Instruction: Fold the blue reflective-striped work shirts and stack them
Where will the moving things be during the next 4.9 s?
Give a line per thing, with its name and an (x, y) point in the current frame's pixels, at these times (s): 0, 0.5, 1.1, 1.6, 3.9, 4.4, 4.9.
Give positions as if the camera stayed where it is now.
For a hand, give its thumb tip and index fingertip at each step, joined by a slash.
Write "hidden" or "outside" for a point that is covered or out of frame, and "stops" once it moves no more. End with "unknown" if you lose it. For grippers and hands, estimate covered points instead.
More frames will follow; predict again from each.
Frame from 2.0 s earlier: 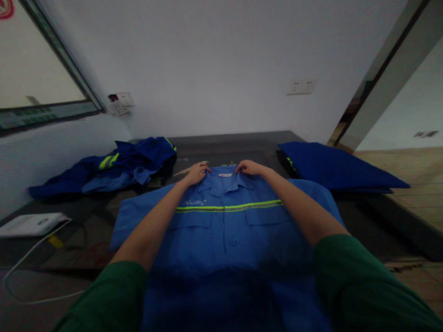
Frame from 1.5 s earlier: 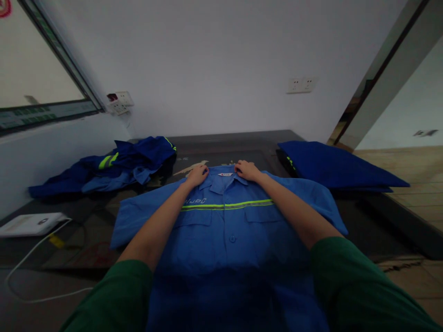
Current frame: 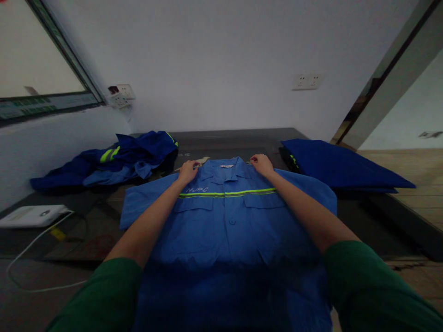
light blue short-sleeved work shirt with reflective stripe: (230, 232) (231, 236) (229, 207) (228, 197) (227, 196) (227, 194) (227, 203)
left hand: (197, 169)/(200, 166) (199, 164)/(200, 164) (201, 151)/(202, 153) (202, 146)/(203, 147) (159, 156)/(153, 162) (149, 142)/(148, 143) (163, 156)/(165, 157)
right hand: (251, 162)/(250, 161) (253, 162)/(255, 162) (247, 149)/(247, 150) (244, 145)/(245, 145) (186, 187)/(184, 184) (140, 245)/(136, 226) (212, 160)/(210, 162)

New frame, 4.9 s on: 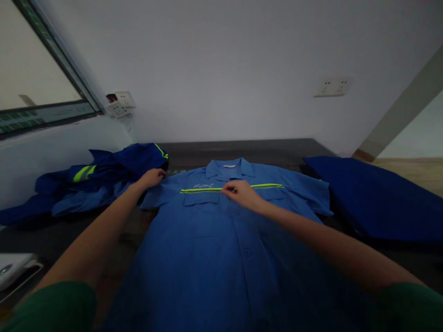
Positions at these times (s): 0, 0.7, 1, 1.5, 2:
left hand: (163, 177)/(166, 177) (193, 167)/(192, 171) (194, 163)/(192, 167) (201, 173)/(199, 168) (211, 200)/(215, 193)
right hand: (223, 192)/(221, 194) (278, 166)/(279, 167) (280, 164)/(282, 165) (306, 179)/(309, 178) (316, 170)/(312, 164)

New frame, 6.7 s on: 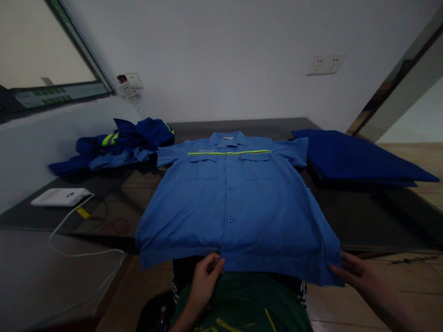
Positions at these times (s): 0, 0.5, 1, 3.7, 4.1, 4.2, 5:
left hand: (227, 258)/(223, 269) (221, 280)/(223, 279) (152, 208)/(154, 205) (200, 265)/(215, 256) (200, 267)/(214, 261) (200, 267)/(213, 262) (187, 247)/(192, 245)
right hand: (326, 260)/(319, 255) (342, 236)/(337, 245) (224, 213)/(218, 202) (232, 147)/(228, 141) (238, 146)/(234, 138) (239, 147)/(235, 138) (216, 183)/(214, 175)

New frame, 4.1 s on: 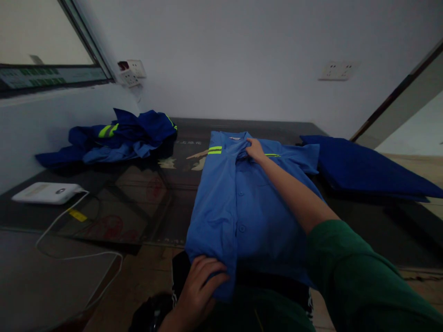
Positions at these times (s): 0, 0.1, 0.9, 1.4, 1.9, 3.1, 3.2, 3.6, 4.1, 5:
light blue short-sleeved work shirt with reflective stripe: (248, 201) (248, 201) (248, 204) (250, 204) (252, 205) (247, 188) (247, 188) (246, 188) (245, 190) (244, 201)
left hand: (212, 284)/(228, 278) (212, 285)/(226, 280) (195, 260)/(198, 255) (197, 269)/(189, 272) (227, 263)/(237, 254) (226, 136)/(224, 139) (226, 136)/(223, 140) (216, 127)/(217, 134) (219, 136)/(217, 138) (224, 155)/(223, 149)
right hand: (247, 149)/(243, 139) (249, 149)/(244, 140) (225, 188)/(223, 179) (229, 183)/(224, 179) (232, 182)/(226, 178) (250, 166)/(247, 168) (249, 167)/(246, 169) (249, 171)/(247, 170) (247, 172)/(246, 171) (234, 158)/(231, 160)

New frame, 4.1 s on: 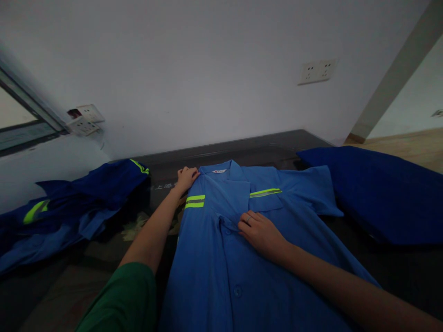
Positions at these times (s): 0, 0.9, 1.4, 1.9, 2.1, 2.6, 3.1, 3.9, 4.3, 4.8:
light blue short-sleeved work shirt with reflective stripe: (244, 254) (247, 281) (251, 283) (252, 282) (252, 284) (251, 285) (252, 288) (253, 284) (254, 284) (254, 289)
left hand: (199, 173)/(197, 175) (205, 206)/(204, 195) (205, 225)/(216, 211) (209, 226)/(216, 217) (211, 225)/(216, 217) (215, 226)/(217, 224) (220, 237)/(220, 224) (223, 240)/(220, 219) (223, 237)/(222, 220) (219, 217)/(220, 212)
right hand: (240, 231)/(239, 229) (217, 218)/(215, 218) (218, 224)/(219, 217) (220, 227)/(218, 223) (222, 231)/(219, 225) (226, 238)/(220, 230) (234, 241)/(228, 231) (237, 245)/(229, 231) stops

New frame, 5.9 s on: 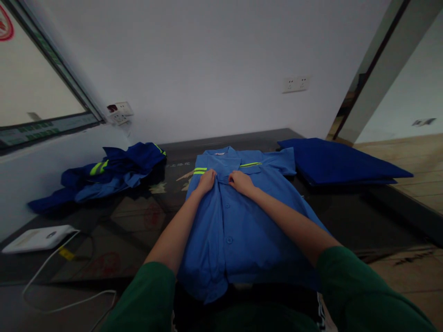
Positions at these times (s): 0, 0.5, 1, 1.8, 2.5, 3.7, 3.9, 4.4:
right hand: (230, 182)/(230, 182) (228, 176)/(226, 177) (219, 176)/(219, 174) (230, 170)/(229, 170) (220, 177)/(219, 178) (227, 181)/(226, 183) (227, 181)/(226, 183) (221, 183)/(221, 183)

